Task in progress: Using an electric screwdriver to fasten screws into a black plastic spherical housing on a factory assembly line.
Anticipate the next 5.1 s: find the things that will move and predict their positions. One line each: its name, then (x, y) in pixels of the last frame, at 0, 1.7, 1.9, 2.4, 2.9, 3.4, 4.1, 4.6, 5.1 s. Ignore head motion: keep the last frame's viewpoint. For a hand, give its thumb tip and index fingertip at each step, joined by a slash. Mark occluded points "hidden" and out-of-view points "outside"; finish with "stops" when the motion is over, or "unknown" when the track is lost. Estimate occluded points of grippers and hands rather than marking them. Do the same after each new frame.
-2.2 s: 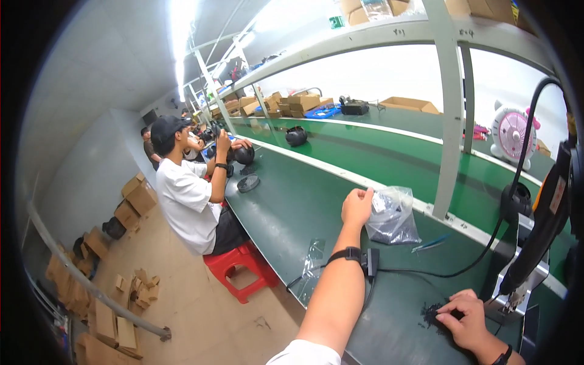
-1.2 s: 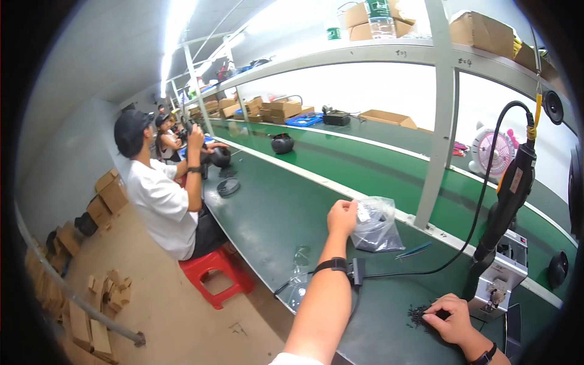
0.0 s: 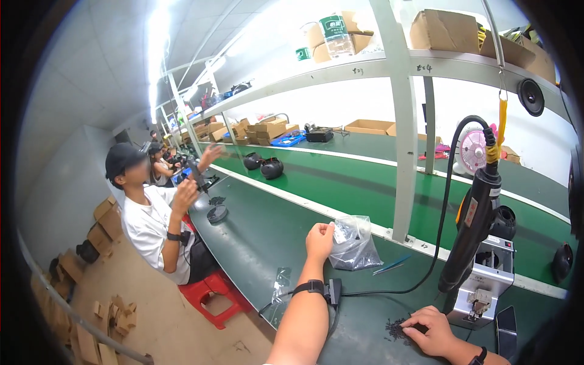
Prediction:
left hand: (332, 223)/(328, 229) (337, 222)/(332, 228) (334, 222)/(331, 227) (332, 223)/(329, 226) (326, 231)/(319, 233) (312, 251)/(291, 240) (310, 251)/(290, 240) unknown

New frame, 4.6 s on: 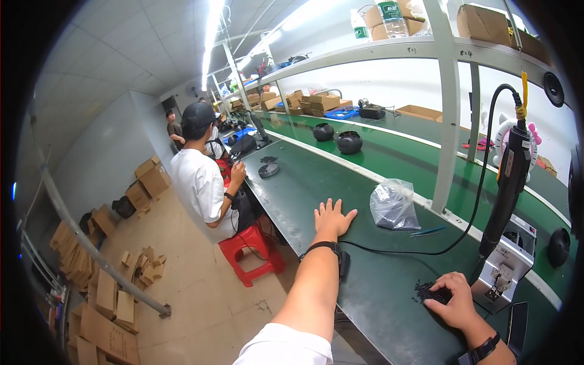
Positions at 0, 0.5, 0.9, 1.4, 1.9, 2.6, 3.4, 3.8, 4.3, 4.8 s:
black spherical plastic housing: (349, 142) (349, 142) (349, 142) (349, 142) (349, 142) (349, 142) (349, 142) (386, 134) (388, 116) (400, 339)
right hand: (428, 304)/(437, 291) (430, 302)/(437, 292) (429, 302)/(435, 293) (429, 302)/(435, 294) (427, 302)/(434, 293) (430, 302)/(437, 294) (423, 305)/(436, 289) (414, 311)/(431, 291) (417, 306)/(430, 291) (423, 299)/(430, 285)

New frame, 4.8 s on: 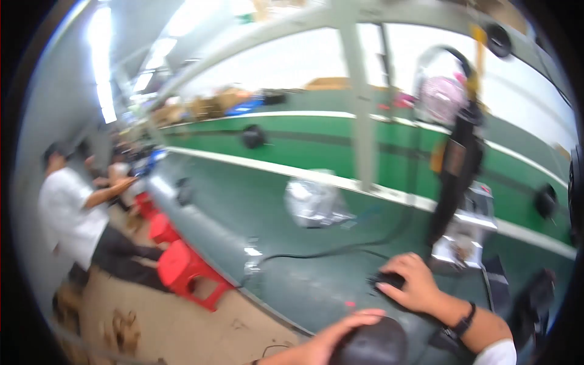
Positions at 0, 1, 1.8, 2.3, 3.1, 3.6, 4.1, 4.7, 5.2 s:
black and yellow electric screwdriver: (459, 164) (459, 164) (459, 164) (459, 164) (465, 155) (428, 128) (390, 147) (211, 202) (236, 218)
black spherical plastic housing: (372, 345) (391, 343) (358, 318) (372, 331) stops
left hand: outside/(373, 315) outside/(386, 309) (357, 323)/(344, 287) (366, 314)/(354, 284) (460, 188)/(437, 142) (437, 167)/(398, 121) (407, 143)/(400, 114) (101, 145)/(235, 95) (105, 161)/(303, 125)
right hand: (383, 289)/(387, 273) (390, 277)/(395, 272) (416, 265)/(414, 278) (344, 302)/(340, 306) (337, 315)/(330, 307) (349, 292)/(343, 285) (362, 275)/(360, 275) (347, 300)/(356, 287) (350, 298)/(359, 276)

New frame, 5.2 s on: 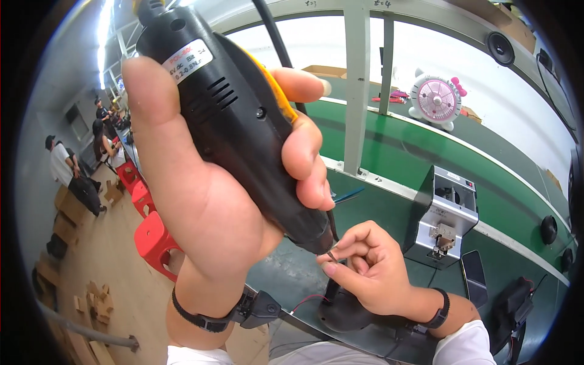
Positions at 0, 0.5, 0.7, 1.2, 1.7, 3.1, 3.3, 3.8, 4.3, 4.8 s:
black and yellow electric screwdriver: (239, 128) (201, 116) (128, 127) (268, 164) (331, 178) (298, 214) (222, 168) (292, 169) (311, 180) (327, 165)
black spherical plastic housing: (347, 307) (347, 307) (347, 307) (347, 307) (347, 307) (332, 304) (355, 300) (359, 294) stops
left hand: (124, 67)/(306, 73) (92, 97)/(331, 108) (82, 117)/(333, 114) (110, 185)/(316, 159) (234, 207)/(359, 195) (312, 227)/(339, 200) (111, 193)/(269, 137) (160, 189)/(314, 151) (297, 189)/(320, 165) (318, 169)/(337, 157)
right hand: (328, 268)/(337, 246) (327, 269)/(341, 243) (328, 269)/(345, 242) (364, 258)/(372, 259) (382, 249)/(381, 271) (327, 289)/(343, 284) (325, 280)/(335, 257) (332, 281)/(327, 228) (337, 285)/(337, 208) (332, 271)/(347, 215)

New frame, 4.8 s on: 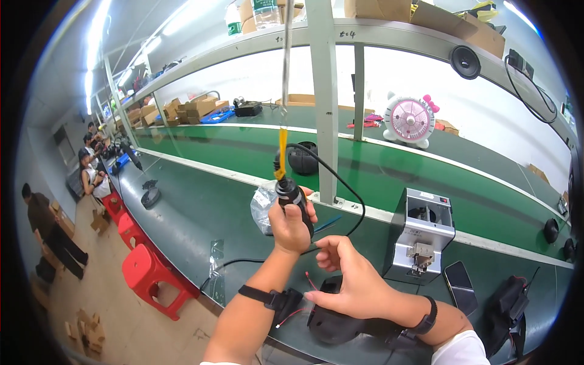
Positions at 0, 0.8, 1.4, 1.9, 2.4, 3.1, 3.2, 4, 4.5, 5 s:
black and yellow electric screwdriver: (293, 203) (264, 142) (279, 155) (236, 174) (177, 216) (246, 241) (245, 241) (271, 268) (276, 264) (277, 262)
black spherical plastic housing: (336, 316) (334, 310) (330, 319) (335, 320) (313, 315) (309, 320) (309, 320) (310, 324) stops
left hand: (287, 206)/(307, 191) (253, 156)/(305, 156) (269, 178)/(313, 185) (207, 185)/(274, 198) (90, 213)/(219, 184) (136, 279)/(279, 219) (140, 278)/(280, 220) (248, 308)/(306, 238) (255, 296)/(309, 241) (265, 290)/(311, 245)
right hand: (310, 299)/(320, 245) (335, 255)/(329, 251) (331, 274)/(333, 263) (336, 293)/(343, 273) (315, 342)/(299, 282) (312, 349)/(294, 277) (312, 350)/(293, 276) (313, 355)/(287, 275) (311, 345)/(291, 272) (312, 344)/(295, 276)

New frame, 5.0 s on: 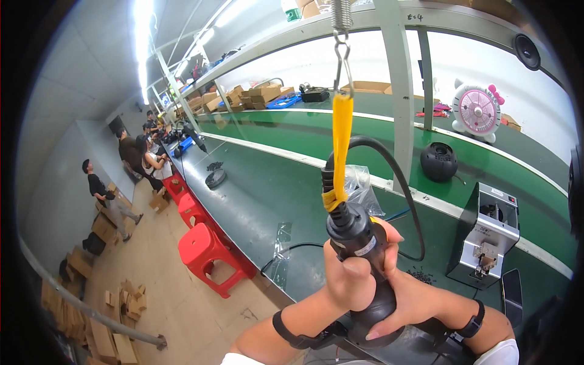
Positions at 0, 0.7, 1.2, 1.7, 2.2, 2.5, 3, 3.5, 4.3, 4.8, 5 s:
black and yellow electric screwdriver: (359, 246) (378, 209) (398, 214) (363, 177) (398, 188) (397, 194) (425, 259) (448, 312) (431, 310) (420, 192) (425, 204)
black spherical plastic housing: (376, 318) (402, 333) (431, 333) (421, 330) (421, 330) (421, 330) (426, 325) (448, 340) (430, 323) (438, 324) (438, 324)
left hand: (349, 275)/(391, 231) (348, 220)/(404, 201) (395, 218)/(417, 213) (300, 174)/(402, 163) (338, 187)/(437, 181) (317, 184)/(428, 178) (354, 297)/(451, 247) (445, 344)/(461, 297) (441, 341)/(456, 310) (410, 185)/(431, 181) (422, 202)/(436, 200)
right hand: (370, 337)/(364, 264) outside/(396, 326) (425, 364)/(430, 305) (402, 291)/(412, 271) (408, 296)/(410, 289) (407, 298)/(407, 288) (421, 287)/(419, 283) (424, 289)/(427, 291) (423, 286)/(418, 289) (442, 287)/(432, 276) (440, 287)/(434, 272)

